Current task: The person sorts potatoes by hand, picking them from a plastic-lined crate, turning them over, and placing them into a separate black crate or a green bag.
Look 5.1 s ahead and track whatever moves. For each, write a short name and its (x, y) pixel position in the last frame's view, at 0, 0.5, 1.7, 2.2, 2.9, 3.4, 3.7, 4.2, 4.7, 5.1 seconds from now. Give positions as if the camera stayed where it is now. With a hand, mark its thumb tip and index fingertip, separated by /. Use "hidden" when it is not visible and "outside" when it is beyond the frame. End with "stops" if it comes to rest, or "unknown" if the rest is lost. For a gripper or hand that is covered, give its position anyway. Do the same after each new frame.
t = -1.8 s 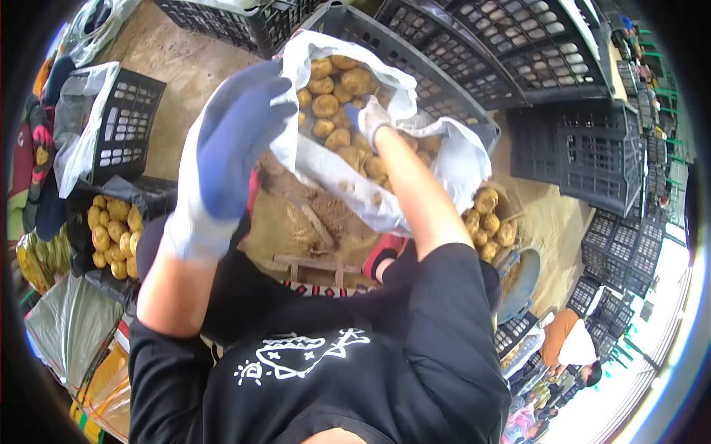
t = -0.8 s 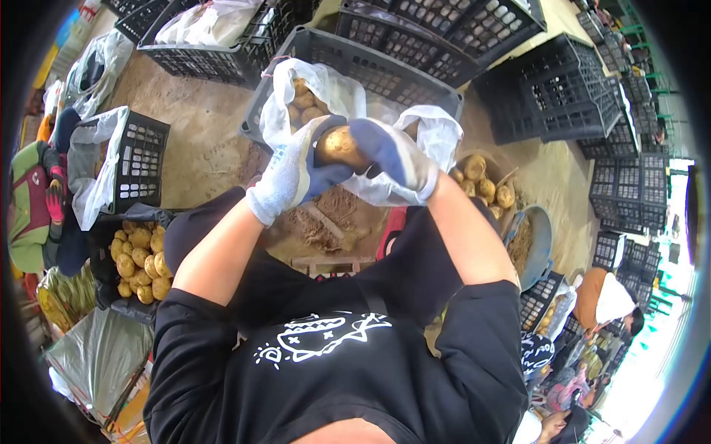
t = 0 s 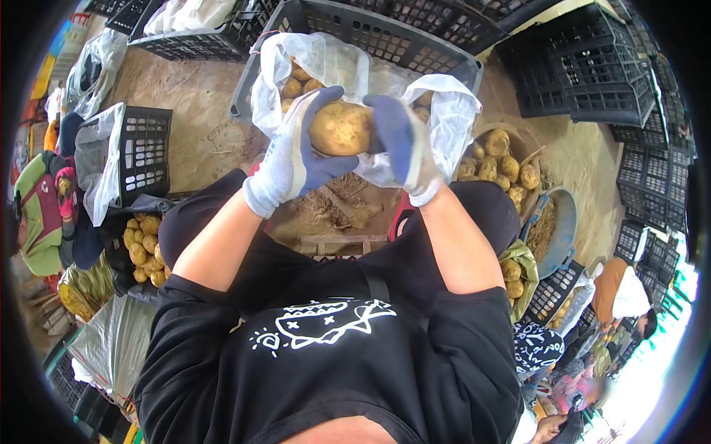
large yellow potato: (341, 129) (345, 140) (342, 134) (337, 138) (210, 98) (209, 112) (220, 118) (238, 127) (344, 200) (336, 176)
yellow potato with brown patches: hidden hidden hidden hidden hidden hidden hidden (326, 73) (357, 132) (351, 120)
left hand: (349, 158)/(336, 94) (354, 175)/(342, 108) (348, 168)/(339, 103) (340, 153)/(334, 104) (206, 104)/(191, 69) (234, 128)/(180, 90) (235, 132)/(195, 85) (219, 106)/(226, 84) (355, 170)/(346, 115) (353, 157)/(344, 107)
right hand: (378, 111)/(368, 108) (353, 142)/(363, 123) (344, 137)/(361, 113) (353, 131)/(360, 116) (375, 60)/(377, 32) (358, 69)/(360, 57) (338, 92)/(339, 67) (321, 63)/(322, 60) (356, 141)/(368, 112) (343, 145)/(359, 103)

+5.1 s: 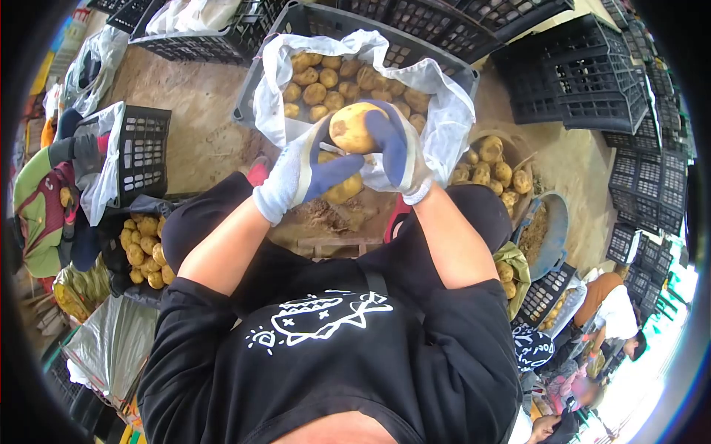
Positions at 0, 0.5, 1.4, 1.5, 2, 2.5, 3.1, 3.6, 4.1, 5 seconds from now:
large yellow potato: (340, 181) (342, 176) (333, 182) (339, 189) (341, 191) (346, 127) (302, 194) (146, 258) hidden hidden
yellow potato with brown patches: (355, 128) (360, 139) (356, 135) (359, 138) (349, 143) (299, 95) (321, 134) hidden hidden hidden
left hand: (358, 163)/(349, 115) (364, 168)/(351, 118) (351, 159)/(333, 113) (356, 161)/(339, 121) (358, 171)/(350, 127) (285, 99)/(305, 89) (290, 139)/(322, 122) (163, 250)/(145, 242) (89, 171)/(97, 152) (196, 73)/(212, 69)
right hand: (347, 152)/(363, 112) (359, 134)/(365, 112) (351, 136)/(352, 117) (371, 123)/(358, 121) (348, 149)/(359, 129) (363, 112)/(345, 118) (362, 124)/(355, 140) (326, 181)/(334, 179) (326, 152)/(334, 143) (347, 101)/(349, 81)

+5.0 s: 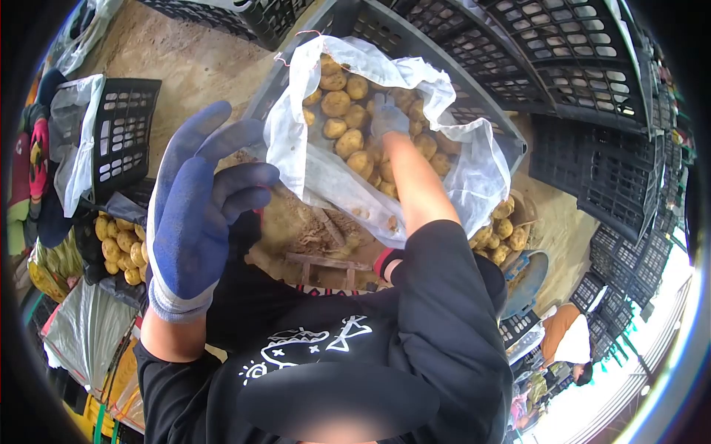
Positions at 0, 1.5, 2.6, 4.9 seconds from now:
round yellow potato: hidden (274, 204) (362, 251) hidden
oval yellow potato: hidden (351, 134) (431, 247) (131, 388)
left hand: (191, 156)/(218, 113) (295, 203)/(288, 158) (378, 248)/(393, 204) (125, 400)/(113, 373)
right hand: (373, 121)/(381, 98) (350, 137)/(360, 129) (411, 273)/(433, 229) (543, 216)/(536, 203)

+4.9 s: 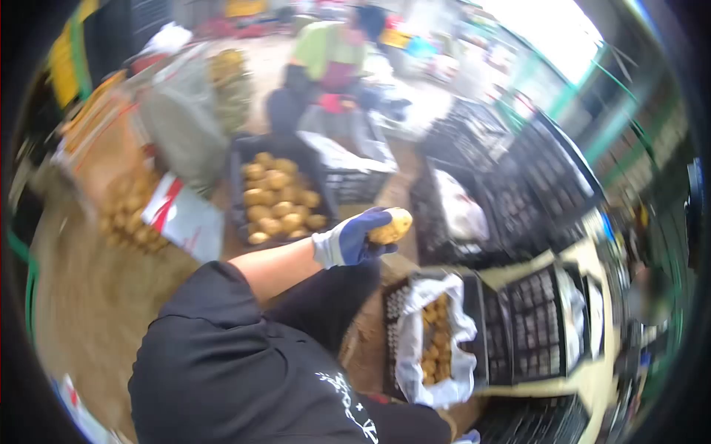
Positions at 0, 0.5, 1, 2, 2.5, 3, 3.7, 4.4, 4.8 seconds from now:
smooth yellow potato: hidden hidden hidden hidden (447, 317) (476, 339) (455, 337) (454, 342) (453, 342)
small spotted yellow potato: hidden hidden hidden hidden hidden (437, 326) (442, 332) (432, 341) (435, 339)
left hand: (385, 216)/(397, 217) (113, 57)/(118, 58) (317, 100)/(323, 100) (467, 260)/(463, 263) (465, 275)/(465, 272) (450, 321)/(451, 323) (444, 349)/(462, 327) (446, 347)/(455, 337) (436, 345)/(458, 333)
right hand: (475, 433)/(472, 428) (500, 352)/(494, 349) (486, 365)/(481, 360) (410, 310)/(424, 321) (447, 311)/(443, 315) (478, 344)/(475, 332) (452, 340)/(459, 338) (460, 341)/(460, 342) (458, 338)/(463, 338)

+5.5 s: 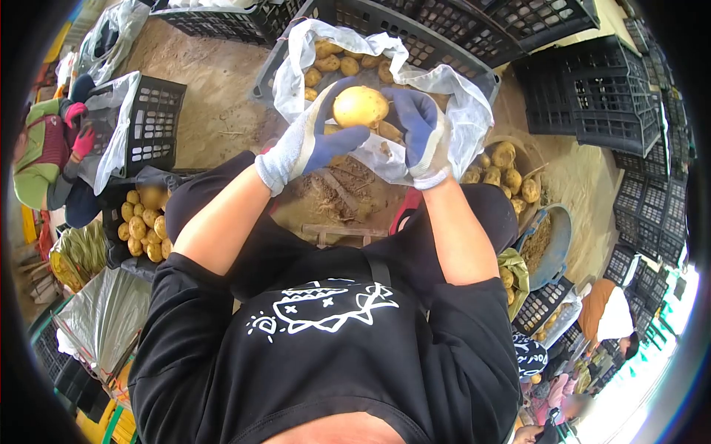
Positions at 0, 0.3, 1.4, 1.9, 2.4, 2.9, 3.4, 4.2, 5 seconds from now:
smooth yellow potato: (360, 107) (371, 111) (375, 121) (371, 112) (372, 114) (360, 93) (347, 150) (355, 170) (355, 176)
small spotted yellow potato: (342, 139) (342, 132) (347, 153) (350, 163) (353, 152) (357, 140) (391, 104) (380, 126) (386, 129)
left hand: (366, 135)/(357, 83) (366, 144)/(366, 84) (373, 150)/(374, 97) (367, 127)/(370, 94) (376, 145)/(366, 80) (367, 123)/(357, 74) (350, 123)/(365, 108) (374, 149)/(371, 110) (374, 145)/(376, 106)
right hand: (396, 98)/(390, 93) (355, 127)/(380, 88) (372, 119)/(384, 104) (380, 110)/(388, 107) (407, 99)/(393, 100) (395, 105)/(379, 107) (401, 104)/(394, 92) (370, 143)/(386, 105) (380, 139)/(401, 111)

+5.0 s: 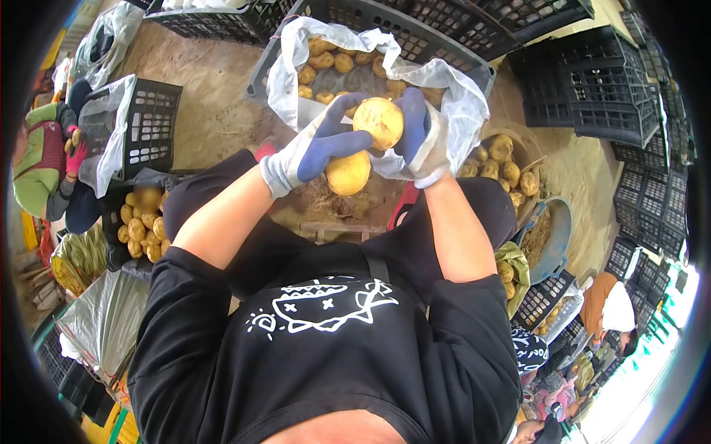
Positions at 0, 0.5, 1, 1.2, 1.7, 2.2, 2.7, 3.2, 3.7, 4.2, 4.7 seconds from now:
smooth yellow potato: (348, 171) (347, 159) (346, 160) (347, 164) (245, 108) (242, 109) (319, 147) (334, 144) (333, 140) (339, 171) (171, 159)
small spotted yellow potato: (378, 123) (374, 112) (370, 116) (375, 126) (234, 38) (244, 58) (312, 108) hidden hidden hidden hidden
large round yellow potato: hidden hidden hidden hidden hidden (337, 93) (355, 76) (363, 95) (354, 95) (359, 120) (134, 106)
left hand: (365, 140)/(368, 100) (366, 141)/(367, 89) (364, 139)/(366, 92) (366, 132)/(373, 104) (205, 58)/(238, 31) (214, 66)/(224, 47) (329, 102)/(330, 86) (339, 102)/(345, 85) (357, 121)/(340, 81) (353, 129)/(371, 111) (109, 149)/(163, 95)
right hand: (372, 133)/(392, 105) (378, 111)/(380, 89) (375, 110)/(370, 95) (394, 98)/(388, 90) (362, 74)/(362, 71) (339, 100)/(338, 87) (363, 64)/(352, 48) (355, 123)/(371, 80) (361, 134)/(374, 78) (391, 90)/(386, 84) (374, 106)/(367, 103)

